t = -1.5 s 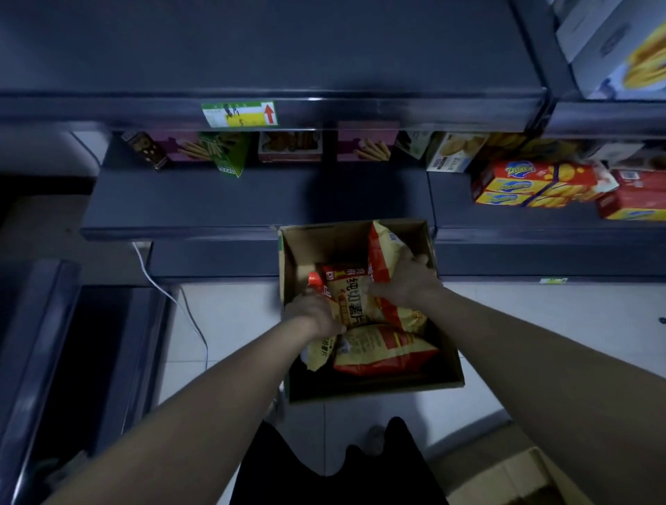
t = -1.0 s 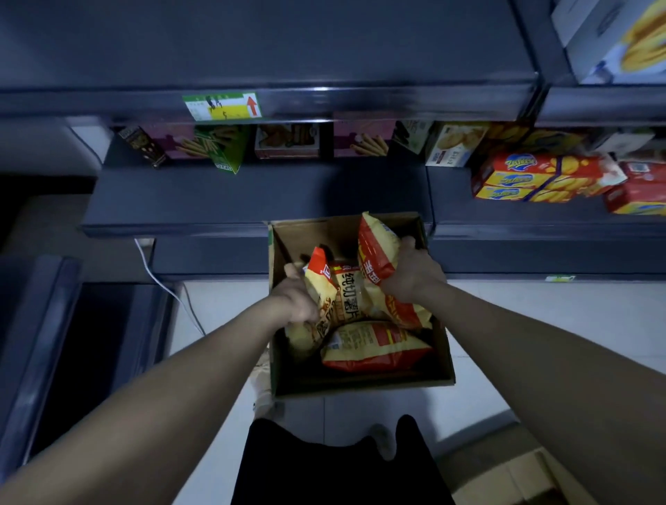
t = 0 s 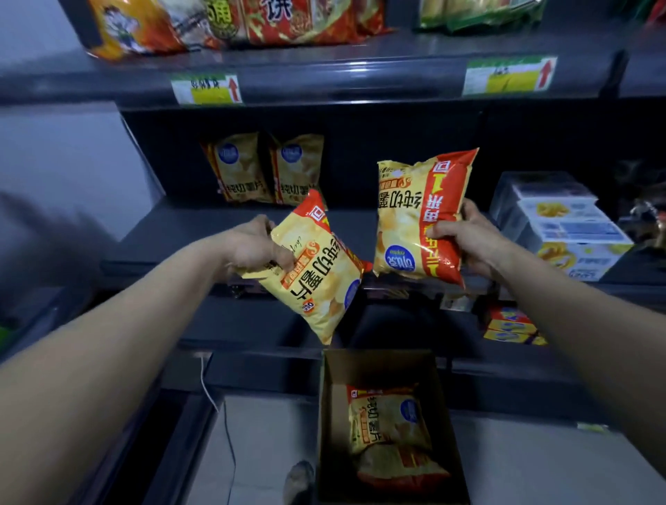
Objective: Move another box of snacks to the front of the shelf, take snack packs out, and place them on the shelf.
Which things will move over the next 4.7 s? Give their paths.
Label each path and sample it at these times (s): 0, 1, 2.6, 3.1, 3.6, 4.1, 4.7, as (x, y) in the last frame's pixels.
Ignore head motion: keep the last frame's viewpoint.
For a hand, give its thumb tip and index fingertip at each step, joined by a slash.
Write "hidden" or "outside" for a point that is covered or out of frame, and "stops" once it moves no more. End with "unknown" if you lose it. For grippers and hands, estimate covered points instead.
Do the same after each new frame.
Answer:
yellow potato chip bag: (315, 267) (272, 235) (292, 239) (283, 244) (295, 246) (294, 233) (247, 204)
yellow potato chip bag: (421, 219) (372, 186) (362, 174) (363, 170) (364, 166) stops
left hand: (296, 273)/(280, 237) (248, 222)/(247, 205) (268, 218)/(268, 211) (258, 213)/(257, 212) (269, 220)/(268, 218) (268, 216)/(270, 203) (226, 207)/(222, 203)
right hand: (424, 236)/(441, 204) (370, 195)/(381, 178) (378, 151)/(386, 136) unknown

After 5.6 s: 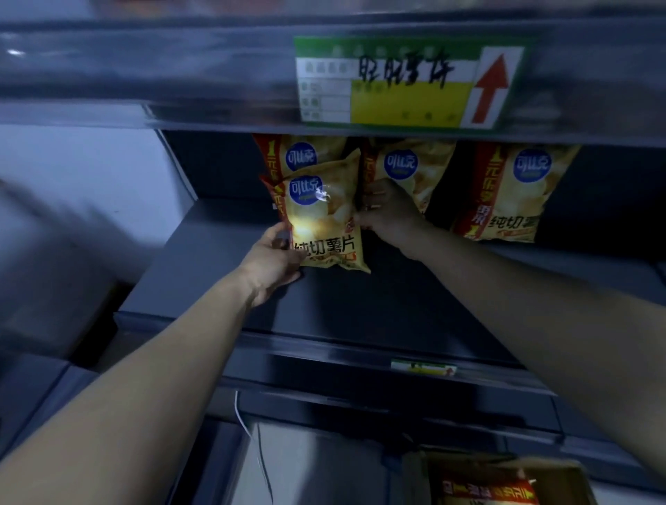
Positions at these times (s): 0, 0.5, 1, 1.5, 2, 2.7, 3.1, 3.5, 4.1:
yellow potato chip bag: (323, 216) (309, 229) stops
yellow potato chip bag: (484, 491) (484, 491) (484, 491) outside outside (540, 454) (524, 357) (415, 275) (396, 270)
yellow potato chip bag: outside outside outside outside outside outside outside outside (547, 251)
left hand: (306, 254)/(289, 227) (420, 345)/(431, 346) outside outside/(491, 484) outside outside/(575, 475) (649, 448)/(544, 371) (481, 306)/(405, 273) (433, 288)/(393, 267)
right hand: (351, 213)/(364, 187) (488, 354)/(477, 338) outside outside outside outside outside outside (584, 239)/(602, 206)

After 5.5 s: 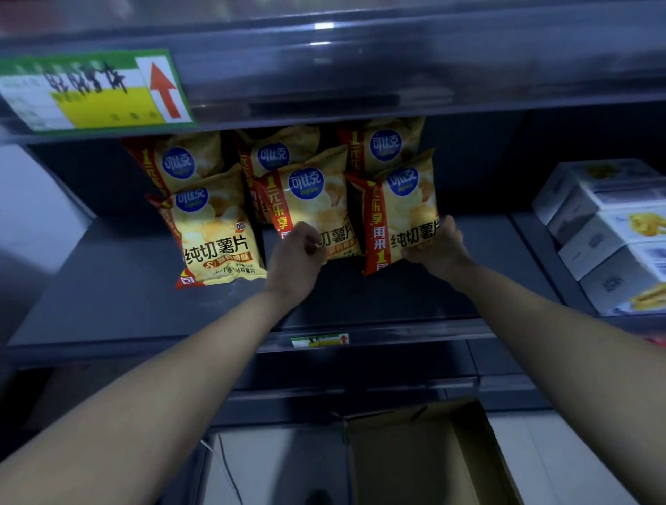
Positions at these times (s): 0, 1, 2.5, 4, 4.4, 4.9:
yellow potato chip bag: (382, 149) (390, 139) (424, 141) stops
yellow potato chip bag: (310, 206) (287, 201) (294, 200) (326, 206) (326, 207) (330, 210)
yellow potato chip bag: (401, 213) (393, 203) (429, 209) stops
yellow potato chip bag: (278, 153) (278, 153) (278, 153) (322, 144) stops
left hand: (321, 245)/(315, 237) (402, 219)/(386, 199) (317, 212)/(310, 198) (327, 199)/(307, 193) (287, 215)/(267, 209) (196, 218)/(164, 219)
right hand: (400, 251)/(439, 221) (390, 227)/(407, 189) (379, 228)/(386, 210) (326, 247)/(371, 212) (323, 246)/(338, 217) (208, 262)/(258, 228)

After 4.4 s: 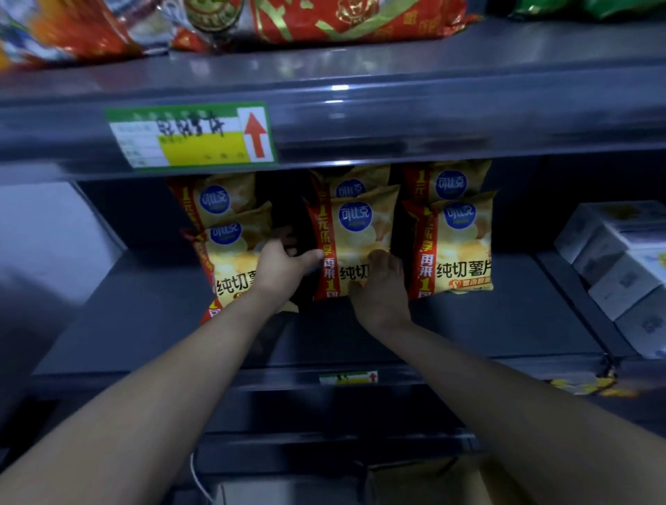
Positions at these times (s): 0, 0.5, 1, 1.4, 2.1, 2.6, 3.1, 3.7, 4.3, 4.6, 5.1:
yellow potato chip bag: (234, 260) (240, 264) (234, 260) (252, 249) (255, 252) (248, 253) (247, 268) (244, 302) (249, 273) (255, 263) (258, 243)
yellow potato chip bag: (215, 198) (215, 198) (213, 196) (261, 189) (262, 190) (248, 191) stops
left hand: (320, 248)/(298, 243) (230, 250)/(196, 251) (224, 238)/(204, 223) (239, 241)/(241, 221) (248, 249)/(242, 229) (243, 253)/(237, 231) (235, 244)/(203, 231) (247, 294)/(222, 251) (234, 295)/(199, 273) (243, 286)/(234, 269) (252, 285)/(238, 259)
right hand: (354, 279)/(369, 251) (240, 293)/(286, 261) (240, 286)/(261, 254) (262, 281)/(277, 256) (255, 216)/(277, 234) (268, 206)/(277, 231) (278, 240)/(281, 243) (309, 249)/(312, 230) (263, 301)/(289, 283) (250, 291)/(270, 279) (254, 278)/(289, 255)

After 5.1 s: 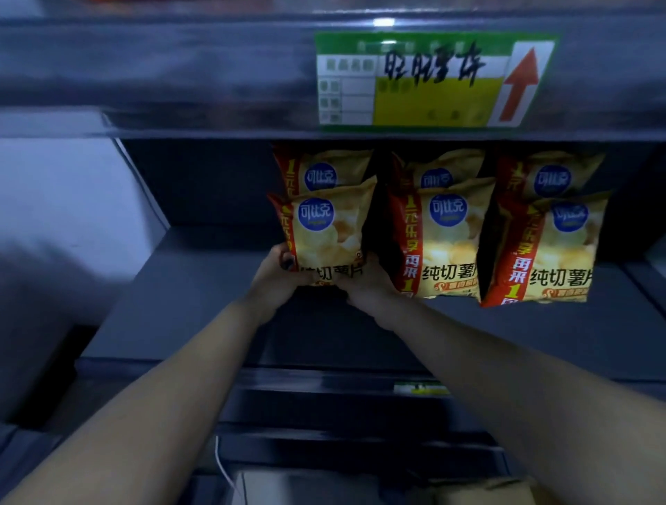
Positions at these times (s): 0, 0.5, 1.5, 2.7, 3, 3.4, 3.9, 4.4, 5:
yellow potato chip bag: (325, 231) (325, 234) (330, 254) stops
left hand: (321, 278)/(301, 248) (305, 271)/(282, 244) outside outside outside outside outside unknown
right hand: (325, 271)/(357, 247) (371, 278)/(372, 263) outside outside outside outside outside unknown

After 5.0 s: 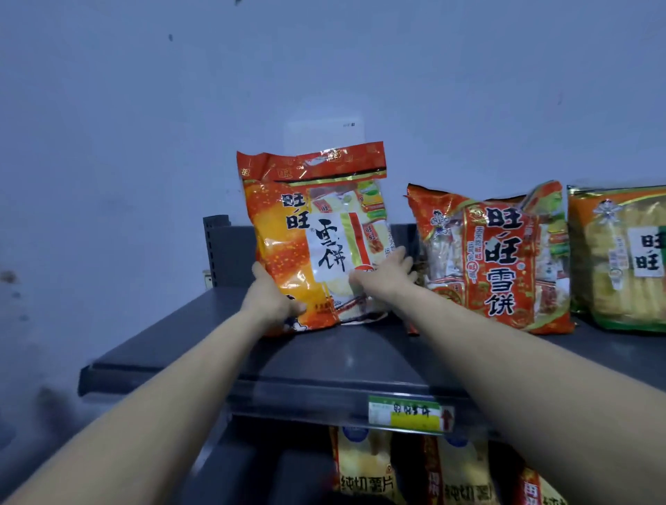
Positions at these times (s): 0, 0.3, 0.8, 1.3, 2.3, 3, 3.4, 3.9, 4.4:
red rice cracker bag: (492, 260) (492, 260) (492, 260) (492, 260) (474, 260) (477, 259) stops
large orange rice cracker bag: (317, 237) (327, 233) (321, 229) (320, 229) (299, 232) stops
left hand: (303, 307)/(260, 268) (279, 298)/(261, 271) (266, 293)/(249, 259) (283, 302)/(237, 267) (429, 294)/(411, 268) (440, 309)/(417, 288) (445, 312)/(410, 285) (505, 337)/(474, 301) outside
right hand: (351, 273)/(404, 248) (336, 277)/(400, 253) (330, 287)/(373, 263) (351, 294)/(384, 272) (500, 301)/(565, 269) (508, 309)/(557, 276) (518, 311)/(566, 284) (550, 355)/(555, 318) outside

